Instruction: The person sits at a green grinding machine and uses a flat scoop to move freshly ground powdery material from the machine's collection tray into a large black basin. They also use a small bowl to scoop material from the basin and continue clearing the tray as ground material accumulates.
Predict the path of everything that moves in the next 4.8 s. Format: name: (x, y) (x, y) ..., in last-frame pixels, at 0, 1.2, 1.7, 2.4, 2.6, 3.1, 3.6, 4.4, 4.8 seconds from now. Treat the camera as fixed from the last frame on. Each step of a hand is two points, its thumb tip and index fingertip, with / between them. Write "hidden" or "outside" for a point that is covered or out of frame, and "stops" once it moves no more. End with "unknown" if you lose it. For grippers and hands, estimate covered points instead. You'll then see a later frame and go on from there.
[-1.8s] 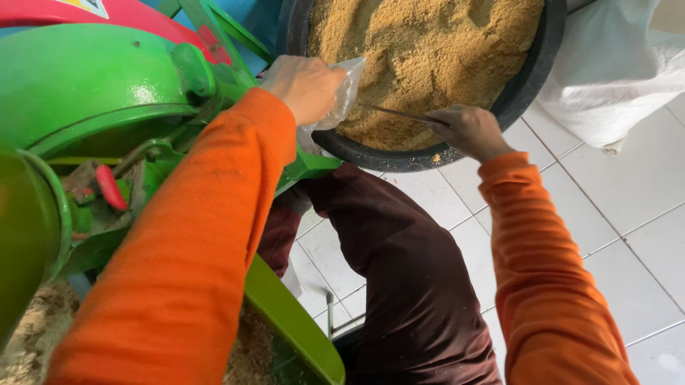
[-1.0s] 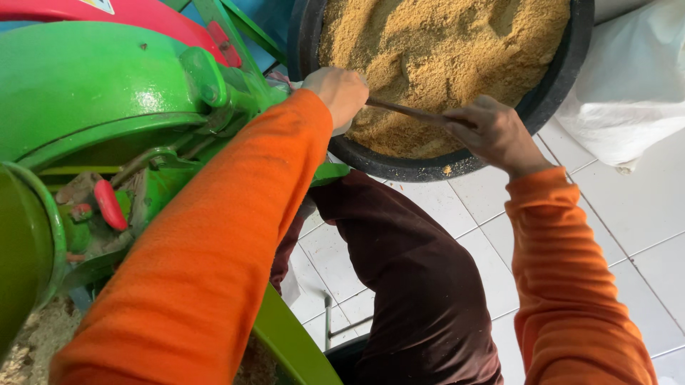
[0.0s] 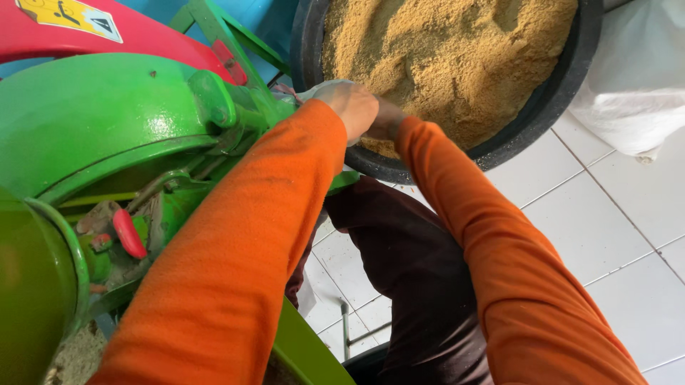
wooden spatula: hidden (519, 168) (498, 147) (406, 104) (406, 102) (405, 99) (405, 96) (435, 146) (418, 152)
clear plastic bag: (326, 92) (359, 160) (359, 160) (339, 116) (336, 114) (344, 111) (337, 108) (321, 111) (313, 102)
left hand: (358, 120)/(359, 117) (421, 357)/(417, 294) (385, 324)/(387, 260) (366, 105)/(368, 108) (361, 113)/(360, 117) (356, 117)/(356, 116) (362, 110)/(368, 101) (381, 134)/(376, 138) (355, 118)/(347, 133)
right hand: (335, 90)/(330, 90) (545, 177)/(550, 151) (544, 137)/(553, 129) (436, 72)/(429, 78) (343, 85)/(340, 89) (317, 94)/(316, 98) (437, 76)/(434, 77) (483, 146)/(479, 142) (439, 161)/(422, 152)

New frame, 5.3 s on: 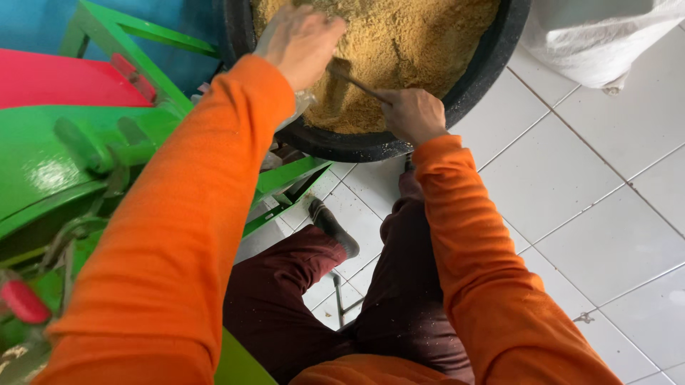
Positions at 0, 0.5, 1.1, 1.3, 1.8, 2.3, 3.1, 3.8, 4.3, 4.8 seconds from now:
wooden spatula: (364, 88) (363, 90) (362, 93) (375, 98) (447, 88) (425, 88) (387, 77) (419, 114) (384, 258) outside
left hand: (325, 35)/(329, 35) (366, 170)/(373, 133) outside outside outside outside/(192, 379) (230, 384)/(201, 369) (239, 372)/(207, 359) outside/(200, 371) (215, 375)/(205, 348)
right hand: (380, 98)/(373, 90) (327, 108)/(317, 96) (380, 110)/(380, 92) (393, 130)/(394, 104) (449, 140)/(458, 115) (435, 137)/(442, 109) (395, 114)/(393, 108) (428, 146)/(439, 145) (504, 373)/(490, 334) outside

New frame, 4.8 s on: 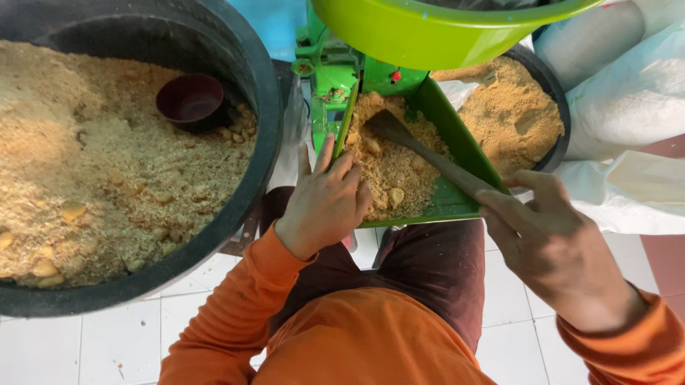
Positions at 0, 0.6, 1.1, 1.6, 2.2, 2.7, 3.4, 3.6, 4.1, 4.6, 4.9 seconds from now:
wooden spatula: (433, 157) (424, 156) (422, 153) (434, 164) (455, 168) (419, 154) (466, 158) (440, 146) (431, 161) (419, 158) (414, 153)
left hand: (366, 188)/(354, 169) (377, 173)/(351, 154) (380, 159)/(357, 155) (375, 161)/(353, 158) (375, 159)/(358, 158) (370, 163)/(355, 166) (376, 146)/(371, 134) (375, 153)/(368, 147) (371, 170)/(364, 165) stops
right hand: (480, 214)/(485, 190) (449, 201)/(482, 201) (454, 199)/(486, 200) (464, 208)/(494, 211) (524, 214)/(553, 213) (440, 201)/(459, 198) (509, 212)/(531, 206) (455, 192)/(469, 186) (472, 212)/(497, 210) (436, 198)/(458, 197) (426, 198)/(440, 196)

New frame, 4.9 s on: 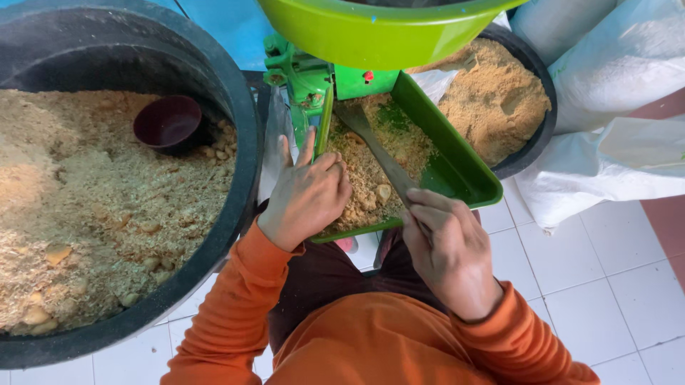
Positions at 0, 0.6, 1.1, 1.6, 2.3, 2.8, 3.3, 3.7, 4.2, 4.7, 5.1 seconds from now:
wooden spatula: (383, 157) (526, 211) (440, 151) (432, 157) (401, 149) (393, 160) (392, 146) (387, 144) (429, 154) (419, 148) (415, 149)
left hand: (345, 176)/(335, 172) (380, 218)/(390, 214) (358, 170)/(345, 164) (336, 187)/(326, 187) (344, 181)/(333, 185) (345, 177)/(335, 170) (349, 173)/(345, 152) (348, 179)/(353, 162) (348, 180)/(351, 166) (348, 178)/(351, 162) (346, 175)/(346, 160)
right hand: (403, 205)/(416, 202) (601, 270)/(632, 264) (482, 193)/(506, 190) (493, 198)/(522, 198) (428, 205)/(448, 203) (416, 209)/(431, 209) (413, 198)/(430, 196) (406, 192)/(417, 185) (467, 206)/(485, 202) (451, 193)/(470, 194) (440, 189)/(454, 192)

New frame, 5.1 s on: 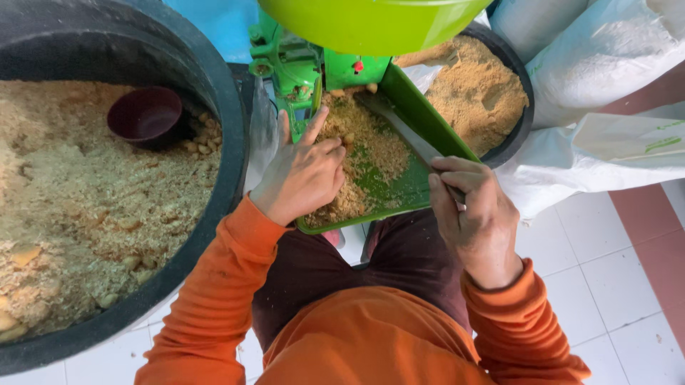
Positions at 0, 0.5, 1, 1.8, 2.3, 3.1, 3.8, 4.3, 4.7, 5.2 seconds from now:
wooden spatula: (412, 136) (418, 134) (427, 142) (433, 140) (378, 142) (468, 160) (544, 198) (509, 185) (451, 136) (477, 149)
left hand: (338, 167)/(338, 151) (343, 130)/(335, 133) (331, 125)/(323, 138) (329, 147)/(322, 152) (339, 150)/(329, 150) (345, 165)/(345, 155) (397, 171)/(408, 152) (339, 117)/(344, 109) (315, 209)/(305, 211) (320, 193)/(311, 193)
right hand: (437, 177)/(453, 179) (459, 172)/(479, 175) (448, 186)/(465, 179) (469, 180)/(483, 173) (406, 195)/(418, 189) (531, 224)/(549, 215) (571, 283)/(589, 274) (560, 226)/(581, 217) (509, 173)/(527, 167) (590, 204)/(581, 207)

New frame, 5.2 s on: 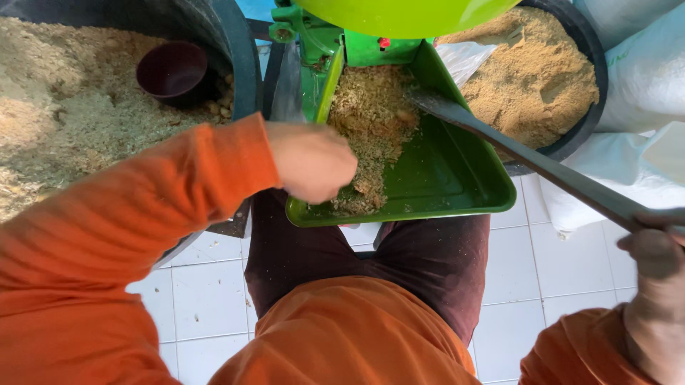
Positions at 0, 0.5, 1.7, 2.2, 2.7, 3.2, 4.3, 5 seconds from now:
wooden spatula: (519, 152) hidden (528, 204) (461, 133) (469, 143) (407, 257) (373, 145) (412, 136)
left hand: (326, 179)/(317, 177) (349, 198)/(351, 204) (373, 106)/(384, 99) (319, 166)/(311, 170) (342, 119)/(337, 122) (341, 128)/(333, 126) (341, 168)/(339, 164) (342, 171)/(345, 163)

